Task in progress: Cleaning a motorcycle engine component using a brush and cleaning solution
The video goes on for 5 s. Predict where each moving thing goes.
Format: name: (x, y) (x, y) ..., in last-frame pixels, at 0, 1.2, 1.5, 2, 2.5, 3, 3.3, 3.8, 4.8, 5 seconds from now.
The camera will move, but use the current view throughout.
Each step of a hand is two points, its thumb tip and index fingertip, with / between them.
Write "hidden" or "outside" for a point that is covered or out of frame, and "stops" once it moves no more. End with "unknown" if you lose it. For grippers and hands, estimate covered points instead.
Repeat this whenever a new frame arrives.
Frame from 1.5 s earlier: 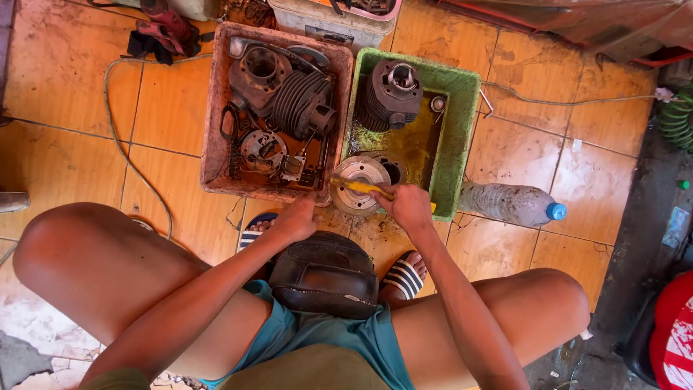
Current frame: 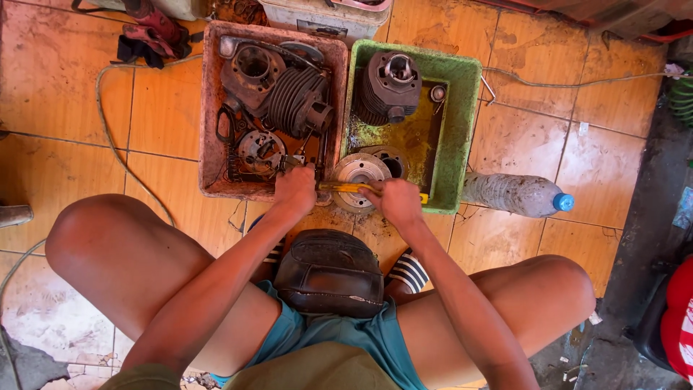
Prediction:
yellow-handled wire brush: (374, 192) (394, 164) (373, 174) (381, 175) (377, 207) (412, 199) (407, 200) (417, 199) (412, 200) (405, 203)
left hand: (309, 195)/(309, 178) (316, 186)/(309, 168) (307, 182)/(306, 165) (308, 177)/(303, 157) (320, 183)/(312, 165) (330, 188)/(330, 174) (330, 185)/(332, 176) (329, 186)/(332, 179) (324, 189)/(326, 183) (324, 190)/(328, 183)
right hand: (363, 193)/(368, 188) (383, 164)/(393, 165) (363, 176)/(372, 180) (370, 176)/(376, 173) (364, 207)/(373, 207) (396, 197)/(411, 198) (392, 200)/(411, 199) (404, 198)/(424, 199) (401, 200)/(421, 199) (390, 204)/(408, 205)

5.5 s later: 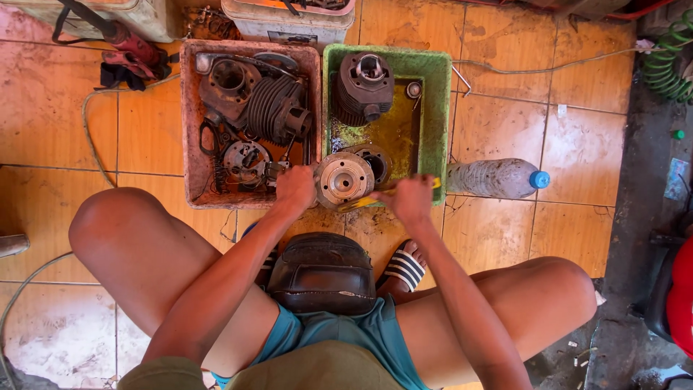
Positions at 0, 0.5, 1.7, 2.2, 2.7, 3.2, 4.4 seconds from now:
yellow-handled wire brush: (389, 194) (398, 189) (382, 200) (401, 179) (384, 179) (384, 179) (394, 185)
right hand: (374, 197)/(391, 196) (383, 191)/(401, 192) (367, 202)/(381, 205) (388, 178)/(405, 177) (367, 182)/(382, 183) (368, 176)/(384, 183) (378, 186)/(392, 185)

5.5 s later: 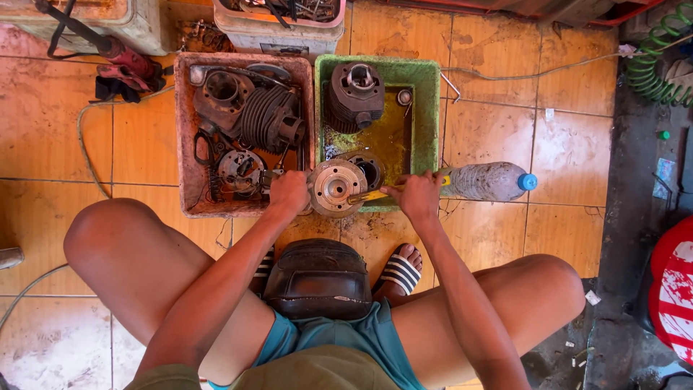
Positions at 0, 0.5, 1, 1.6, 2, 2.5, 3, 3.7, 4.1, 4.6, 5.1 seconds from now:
yellow-handled wire brush: (398, 188) (379, 200) (377, 200) (376, 201) (372, 204) (377, 200) (385, 200) (393, 195) (393, 192) (383, 194) (373, 184)
right hand: (384, 190)/(399, 188) (362, 201)/(374, 202) (360, 203)/(376, 202) (360, 205)/(374, 204) (355, 207)/(367, 206) (362, 201)/(379, 201) (372, 200)/(393, 211) (378, 194)/(397, 202) (378, 193)/(395, 190) (368, 195)/(380, 190) (357, 182)/(374, 189)

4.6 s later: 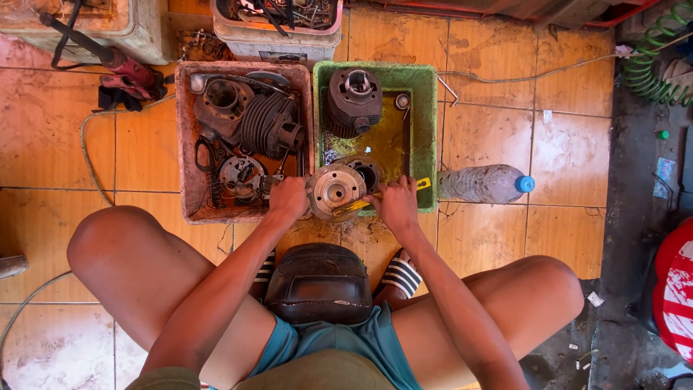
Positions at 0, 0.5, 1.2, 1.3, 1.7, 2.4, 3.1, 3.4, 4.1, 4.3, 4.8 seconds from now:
yellow-handled wire brush: (381, 197) (371, 187) (364, 180) (369, 175) (368, 181) (365, 187) (362, 194) (368, 190) (372, 196) (380, 199) (383, 208)
left hand: (304, 202)/(303, 200) (304, 203)/(305, 199) (296, 202)/(299, 198) (293, 199)/(294, 197) (281, 192)/(284, 195) (289, 187)/(293, 191) (292, 192)/(294, 197) (294, 192)/(295, 199) (299, 193)/(300, 199) stops
right hand: (367, 198)/(379, 193) (355, 186)/(372, 192) (349, 180)/(362, 185) (353, 177)/(364, 181) (354, 178)/(364, 184) (356, 188)/(363, 190) (343, 195)/(359, 197) (346, 189)/(362, 193) (354, 198)/(372, 202) (361, 199)/(379, 203) (362, 211)/(383, 205)

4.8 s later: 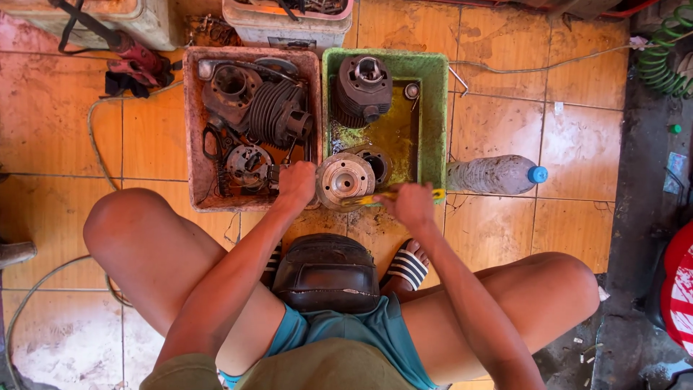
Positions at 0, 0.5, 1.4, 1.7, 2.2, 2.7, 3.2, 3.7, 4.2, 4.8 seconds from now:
yellow-handled wire brush: (393, 198) (379, 204) (396, 192) (404, 188) (386, 197) (396, 191) (394, 189) (391, 187) (378, 180) (383, 176)
left hand: (308, 183)/(311, 188) (309, 186)/(312, 190) (312, 190)/(312, 189) (312, 188)/(311, 190) (313, 188)/(313, 189) (311, 189)/(313, 189) (312, 189)/(313, 187) (311, 190)/(313, 184) (310, 189)/(313, 185) (294, 180)/(299, 183)
right hand: (372, 201)/(393, 195) (359, 211)/(377, 208) (380, 197)/(396, 194) (387, 191)/(405, 189) (366, 207)/(382, 204) (381, 196)/(398, 193) (377, 194)/(389, 192) (375, 184)/(388, 189) (361, 178)/(377, 191) (365, 171)/(381, 183)

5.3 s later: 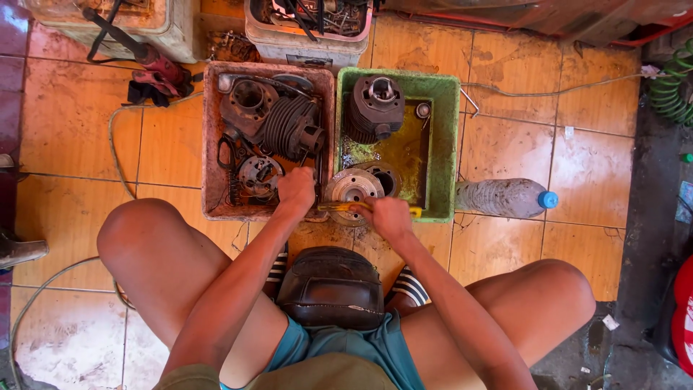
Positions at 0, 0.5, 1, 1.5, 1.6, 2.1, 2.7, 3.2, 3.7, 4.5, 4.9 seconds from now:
yellow-handled wire brush: (369, 208) (388, 183) (387, 191) (388, 203) (387, 206) (387, 198) (394, 204) (402, 208) (392, 203) stops
left hand: (307, 188)/(311, 195) (311, 191)/(314, 196) (324, 193)/(324, 183) (320, 197)/(326, 190) (319, 197)/(323, 195) (318, 200)/(322, 202) (317, 199)/(322, 201) (319, 199)/(322, 203) (319, 198)/(322, 202) (325, 195)/(327, 190) (323, 195)/(328, 191)
right hand: (357, 211)/(367, 208) (373, 182)/(386, 193) (371, 188)/(387, 201) (380, 198)/(395, 224) (384, 202)/(393, 227) (384, 194)/(392, 214) (387, 199)/(401, 219) (394, 203)/(410, 222) (385, 198)/(395, 216) (383, 195)/(390, 211) (378, 200)/(388, 218)

